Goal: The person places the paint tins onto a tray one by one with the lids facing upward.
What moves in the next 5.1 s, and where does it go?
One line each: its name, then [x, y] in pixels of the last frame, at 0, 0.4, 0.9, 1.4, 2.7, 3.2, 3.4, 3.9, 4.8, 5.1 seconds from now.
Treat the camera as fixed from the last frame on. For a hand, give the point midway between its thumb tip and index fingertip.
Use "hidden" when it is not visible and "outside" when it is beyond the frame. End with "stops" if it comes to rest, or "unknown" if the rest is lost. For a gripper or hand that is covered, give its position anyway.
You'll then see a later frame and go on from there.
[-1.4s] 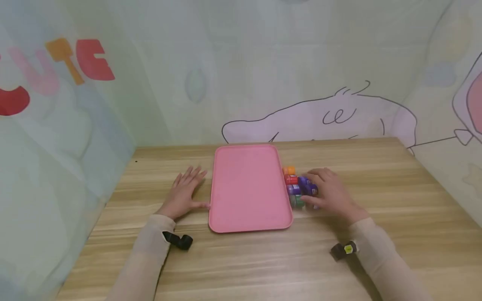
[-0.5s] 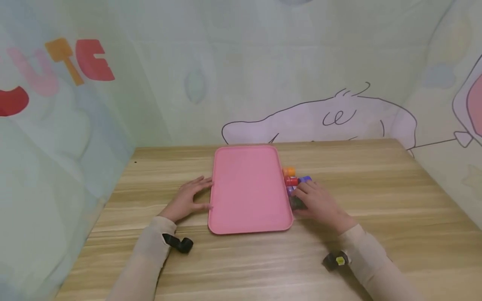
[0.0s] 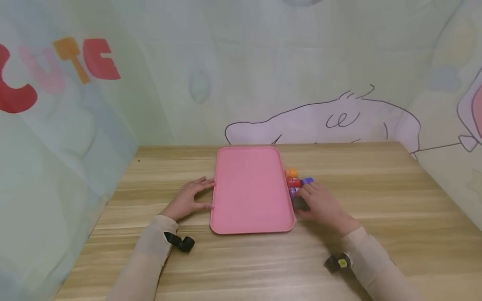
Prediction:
green paint tin: [299, 203] [299, 202] [296, 201] [278, 205] [267, 212] stops
right hand: [287, 203] [287, 203] [283, 203] [269, 207] [259, 213] [262, 207] [269, 199] [282, 193] stops

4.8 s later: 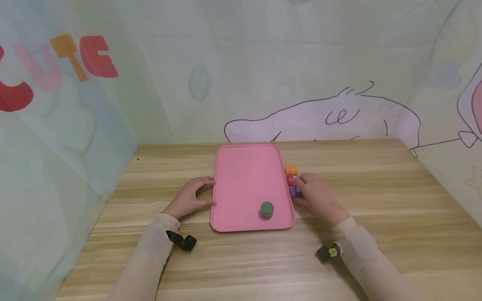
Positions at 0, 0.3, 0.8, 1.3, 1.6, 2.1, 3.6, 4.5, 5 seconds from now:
purple paint tin: [295, 191] [296, 191] [296, 190] [292, 188] [286, 189] [276, 193] [269, 196] stops
right hand: [283, 192] [284, 191] [286, 191] [282, 190] [275, 191] [266, 194] [260, 197] [266, 189] [274, 184]

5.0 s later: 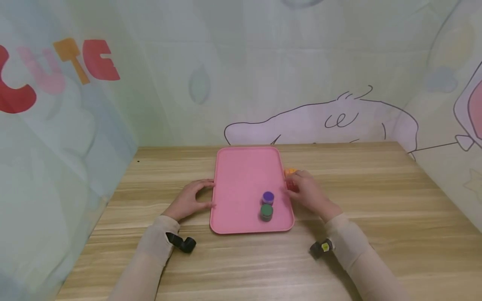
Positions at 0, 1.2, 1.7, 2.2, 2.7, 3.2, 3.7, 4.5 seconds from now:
red paint tin: hidden [292, 186] [292, 185] [293, 185] [291, 183] [289, 182] [283, 184] [273, 187]
right hand: [274, 186] [279, 185] [280, 185] [282, 185] [280, 184] [278, 183] [272, 186] [262, 188]

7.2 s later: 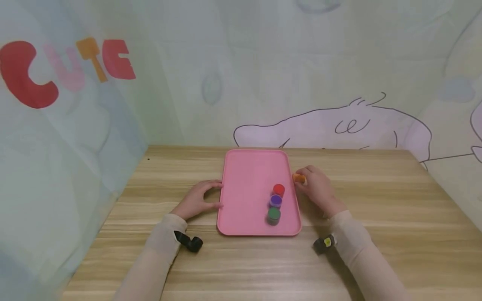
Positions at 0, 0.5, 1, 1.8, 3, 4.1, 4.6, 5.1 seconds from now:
orange paint tin: [300, 178] [298, 178] [296, 177] [295, 176] [288, 174] [280, 178] stops
right hand: [286, 178] [286, 178] [285, 179] [287, 177] [278, 174] [269, 178] stops

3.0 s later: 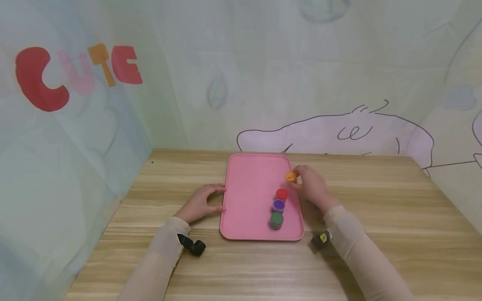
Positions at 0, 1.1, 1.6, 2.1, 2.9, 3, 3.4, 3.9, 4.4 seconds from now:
orange paint tin: [291, 178] [283, 182] stops
right hand: [281, 178] [272, 183] [272, 183] [273, 183] [278, 181] [279, 181] [287, 182] [298, 185] [306, 189]

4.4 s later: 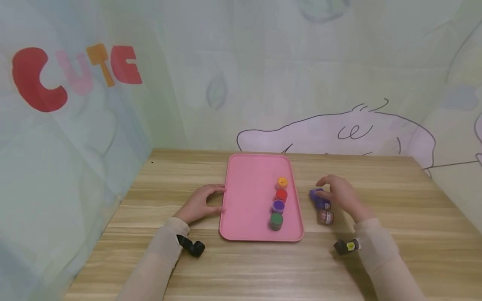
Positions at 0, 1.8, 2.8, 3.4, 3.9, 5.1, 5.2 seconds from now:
blue paint tin: [316, 196] [320, 189] [313, 183] [306, 187] [299, 194] [292, 197] [293, 198]
right hand: [306, 189] [308, 188] [299, 181] [294, 187] [288, 194] [281, 197] [281, 196]

